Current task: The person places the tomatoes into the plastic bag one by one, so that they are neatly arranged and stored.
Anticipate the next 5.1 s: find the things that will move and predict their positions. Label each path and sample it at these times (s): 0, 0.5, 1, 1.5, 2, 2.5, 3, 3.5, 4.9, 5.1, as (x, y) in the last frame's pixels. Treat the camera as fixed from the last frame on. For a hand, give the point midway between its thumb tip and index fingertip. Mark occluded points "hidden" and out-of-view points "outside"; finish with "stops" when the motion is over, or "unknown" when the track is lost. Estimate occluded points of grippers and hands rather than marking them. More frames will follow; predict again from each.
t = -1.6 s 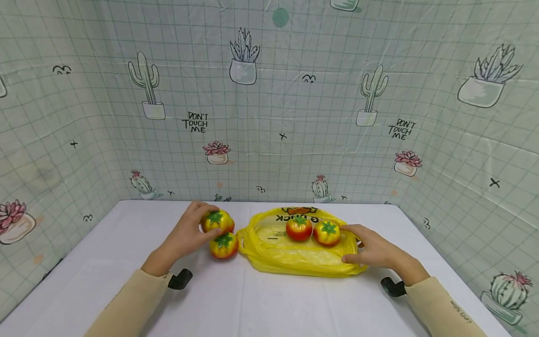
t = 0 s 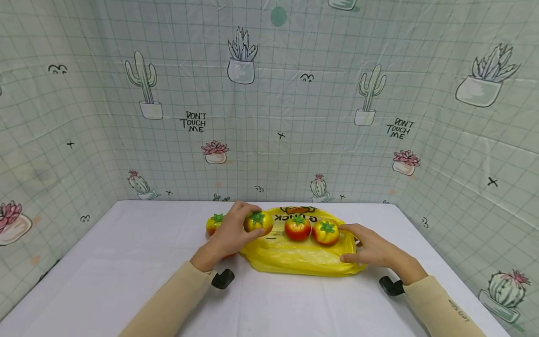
red and yellow tomato: (259, 224) (266, 224) (270, 224) stops
left hand: (265, 220) (272, 220) (277, 220) (277, 221) (278, 223) (279, 223) (277, 225) (277, 223) (262, 234) (253, 235)

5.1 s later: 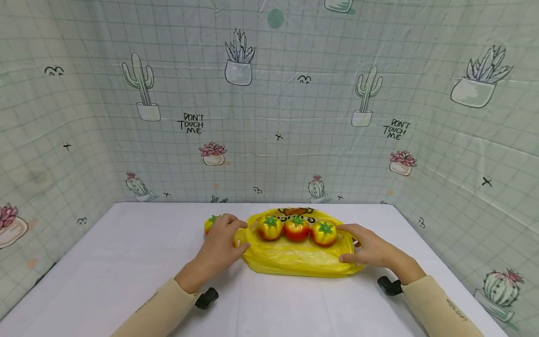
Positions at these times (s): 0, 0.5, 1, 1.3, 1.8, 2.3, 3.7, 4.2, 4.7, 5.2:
red and yellow tomato: (220, 246) (220, 246) (220, 246) (221, 247) (221, 247) (220, 247) (221, 243) (234, 244) (251, 244) (264, 244)
left hand: (251, 236) (237, 240) (229, 243) (229, 246) (228, 247) (228, 246) (228, 243) (239, 244) (257, 245) (271, 245)

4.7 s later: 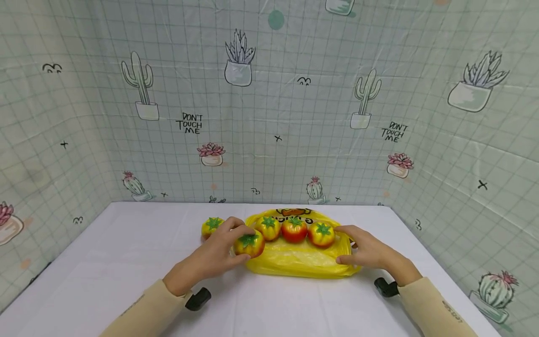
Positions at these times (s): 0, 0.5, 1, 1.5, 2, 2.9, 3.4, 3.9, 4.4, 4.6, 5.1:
red and yellow tomato: (249, 244) (263, 245) (278, 243) (289, 244) (298, 243) (306, 246) stops
left hand: (255, 245) (269, 246) (284, 244) (294, 245) (304, 242) (311, 244) stops

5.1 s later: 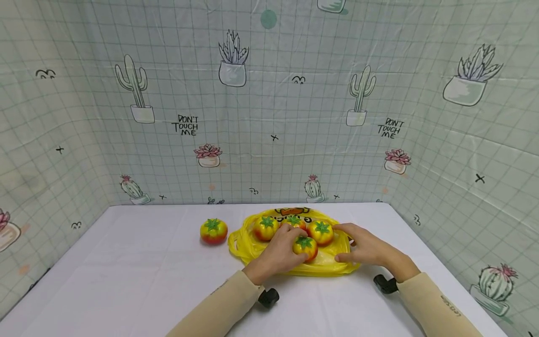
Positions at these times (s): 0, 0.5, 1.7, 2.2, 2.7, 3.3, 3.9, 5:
left hand: (308, 244) (304, 243) (272, 236) (260, 234) (245, 223) (233, 221) (230, 222) (225, 226)

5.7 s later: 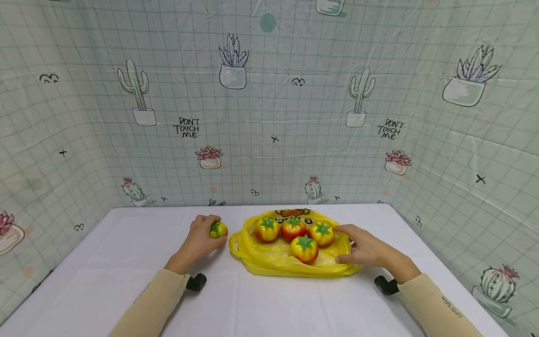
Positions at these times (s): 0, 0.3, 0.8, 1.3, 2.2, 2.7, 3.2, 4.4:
red and yellow tomato: (216, 230) (216, 230) (218, 227) (226, 226) (244, 228) (256, 230) (266, 234) (279, 242)
left hand: (226, 227) (226, 227) (228, 224) (237, 223) (253, 226) (265, 228) (275, 233) (288, 240)

